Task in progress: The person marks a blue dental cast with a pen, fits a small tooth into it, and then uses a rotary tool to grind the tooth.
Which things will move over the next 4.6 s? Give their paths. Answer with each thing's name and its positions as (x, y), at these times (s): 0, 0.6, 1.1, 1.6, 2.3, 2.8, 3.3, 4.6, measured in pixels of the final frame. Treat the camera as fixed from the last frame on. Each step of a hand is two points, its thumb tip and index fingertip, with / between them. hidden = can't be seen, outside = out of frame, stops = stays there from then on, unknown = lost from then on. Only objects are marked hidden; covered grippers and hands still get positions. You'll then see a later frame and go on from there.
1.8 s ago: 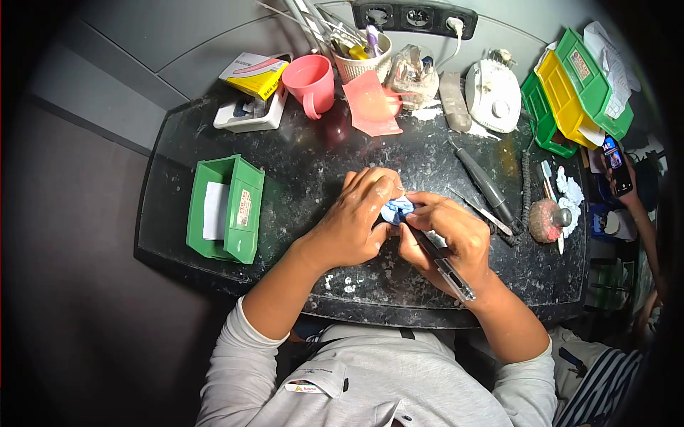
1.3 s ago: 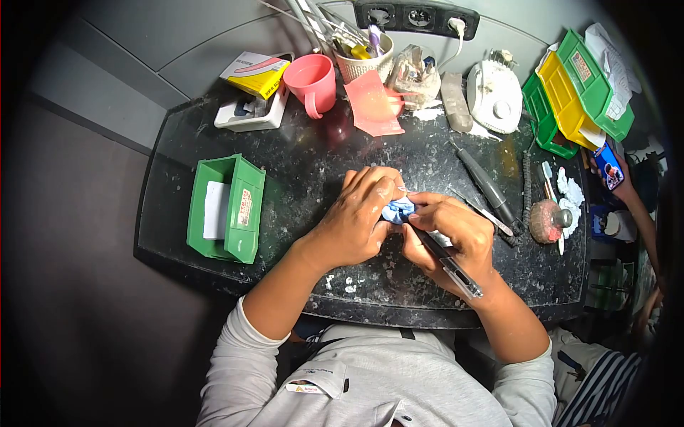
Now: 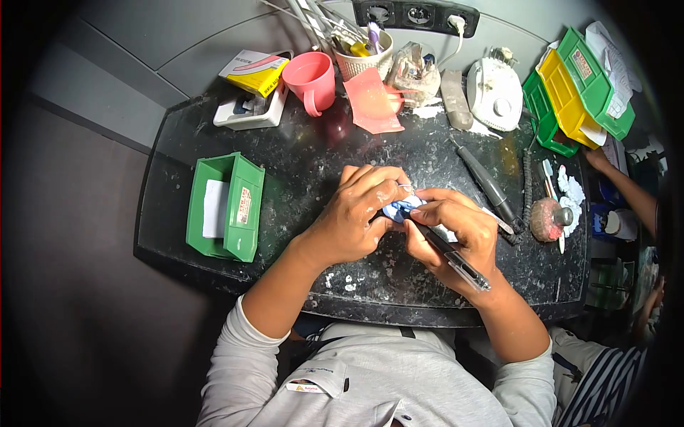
black pen: (449, 253) (449, 254) (450, 254) (450, 254) (484, 231) (391, 240) (389, 260) (389, 260)
blue horseshoe-shaped dental cast: (407, 203) (408, 203) (408, 203) (407, 203) (400, 186) (390, 172) (396, 176) (409, 184)
blue rounded dental cast: (394, 213) (395, 214) (395, 214) (394, 215) (389, 200) (381, 192) (390, 193) (404, 200)
small white artificial tooth: hidden hidden hidden hidden hidden (439, 200) (436, 202) (454, 192)
left hand: (389, 215)/(405, 193) (389, 215)/(405, 192) (389, 215)/(403, 192) (388, 217)/(403, 193) (395, 211)/(392, 178) (399, 205)/(370, 166) (410, 206)/(379, 168) (408, 226)/(393, 177)
right hand: (410, 224)/(422, 215) (411, 225)/(422, 216) (410, 226)/(421, 216) (410, 225)/(423, 216) (441, 204)/(450, 185) (400, 254)/(425, 252) (435, 204)/(438, 197) (451, 194)/(451, 187)

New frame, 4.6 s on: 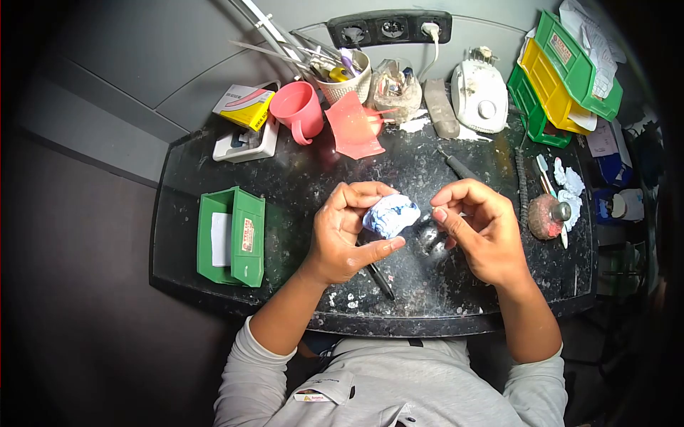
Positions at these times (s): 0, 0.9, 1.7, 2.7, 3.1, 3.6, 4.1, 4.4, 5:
blue horseshoe-shaped dental cast: (393, 204) (407, 208) (399, 199) (409, 205) (410, 206) (414, 211) (406, 203) (408, 204) (410, 207)
small white artificial tooth: (434, 208) (433, 192) (425, 202) (402, 216) hidden hidden hidden (398, 217) (401, 219)
left hand: (397, 244)/(377, 199) (400, 246)/(371, 206) (396, 239)/(364, 200) (400, 236)/(378, 210) (399, 237)/(376, 213) (403, 246)/(376, 218) (399, 238)/(371, 212) (394, 237)/(373, 214) (399, 240)/(376, 215)
right hand: (436, 208)/(435, 201) (439, 203)/(436, 189) (430, 216)/(431, 198) (411, 223)/(411, 213) (408, 226)/(416, 207) (412, 219)/(407, 198) (408, 228)/(417, 204) (408, 231)/(410, 215) (412, 229)/(416, 215)

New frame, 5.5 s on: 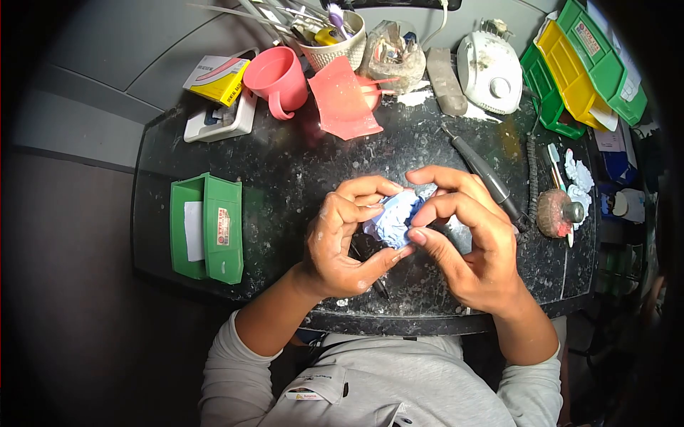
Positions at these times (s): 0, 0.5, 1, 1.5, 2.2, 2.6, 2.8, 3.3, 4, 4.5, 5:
blue horseshoe-shaped dental cast: (414, 207) (413, 204) (399, 191) (409, 201) (394, 205) (408, 199) (408, 198) (409, 199) (408, 202) (403, 198) (417, 204)
blue rounded dental cast: (392, 221) (392, 218) (377, 206) (384, 213) (373, 212) (384, 213) (385, 215) (385, 217) (383, 214) (383, 213) (359, 191)
small white artificial tooth: (410, 227) (420, 218) (434, 205) (425, 209) (427, 211) (407, 217) (401, 221) (397, 220) hidden hidden hidden
left hand: (402, 247)/(377, 207) (406, 245)/(376, 205) (396, 231)/(374, 165) (395, 232)/(381, 187) (401, 231)/(366, 191) (397, 231)/(388, 192) (395, 231)/(389, 194) (390, 224)/(385, 197) (398, 230)/(380, 189) (401, 230)/(383, 186) (348, 183)/(356, 175)
right hand: (416, 233)/(423, 217) (425, 221)/(429, 210) (436, 206)/(439, 194) (430, 215)/(429, 195) (426, 216)/(421, 195) (416, 219)/(417, 212) (412, 222)/(413, 215) (409, 227)/(412, 216) (427, 217)/(437, 199) (406, 219)/(406, 193) (435, 194)/(414, 182)

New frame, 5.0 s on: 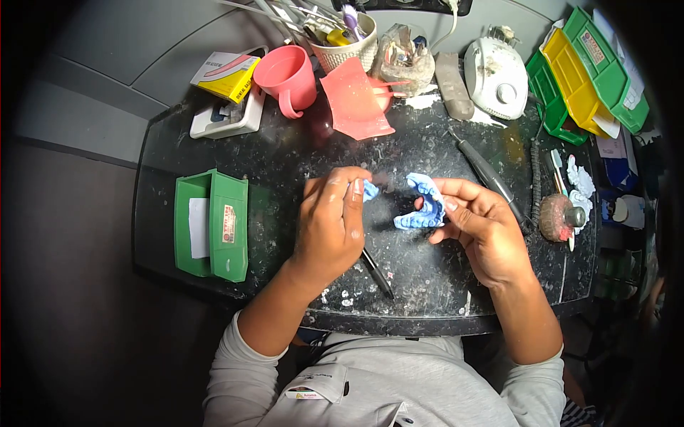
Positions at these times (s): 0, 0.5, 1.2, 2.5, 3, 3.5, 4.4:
blue horseshoe-shaped dental cast: (425, 205) (423, 231) (423, 226) (421, 235) (415, 237) (415, 243) (419, 244)
blue rounded dental cast: (368, 191) (343, 200) stops
small white artificial tooth: hidden (423, 212) (423, 214) (423, 223) (428, 226) (433, 235) (426, 236)
left hand: (358, 183)/(366, 175) (405, 222)/(409, 202) (405, 224)/(404, 210) (404, 231)/(400, 219) (402, 236)/(401, 219) (395, 247)/(399, 225) (402, 245)/(404, 223)
right hand: (443, 196)/(423, 184) (435, 206)/(413, 203) (430, 219)/(430, 203) (426, 228)/(426, 212) (424, 231)/(425, 215) (424, 239)/(426, 220) (427, 237)/(427, 221)

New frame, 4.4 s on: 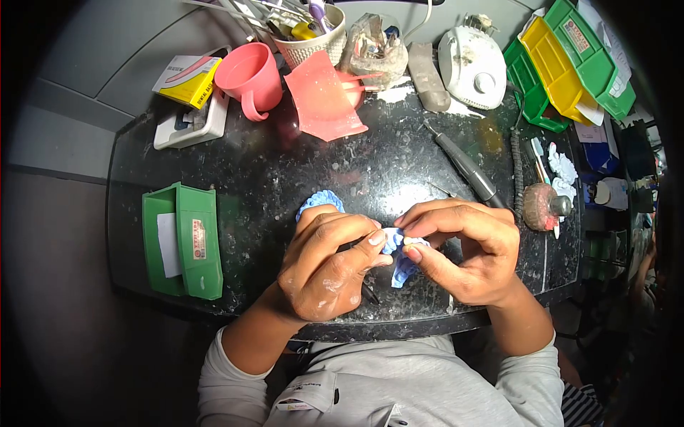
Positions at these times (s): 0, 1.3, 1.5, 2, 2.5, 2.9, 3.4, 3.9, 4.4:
blue horseshoe-shaped dental cast: (402, 251) (405, 262) (404, 262) (403, 256) (400, 258) (394, 220) (381, 226) (379, 231) (378, 231)
small white artificial tooth: (408, 241) (410, 257) (410, 257) (408, 243) (409, 258) (407, 219) (393, 225) (390, 232) (389, 233)
left hand: (383, 251)/(385, 231) (383, 262)/(388, 243) (383, 260)/(386, 242) (383, 248)/(381, 240) (378, 252)/(384, 248) (390, 236)/(383, 181) (375, 230)/(375, 180) (374, 237)/(378, 191) (375, 235)/(376, 189)
right hand: (409, 242)/(409, 226) (406, 262)/(418, 244) (406, 262)/(417, 244) (404, 248)/(409, 230) (405, 257)/(412, 242) (405, 224)/(414, 210) (396, 243)/(399, 214) (396, 259)/(398, 221) (395, 262)/(398, 225)

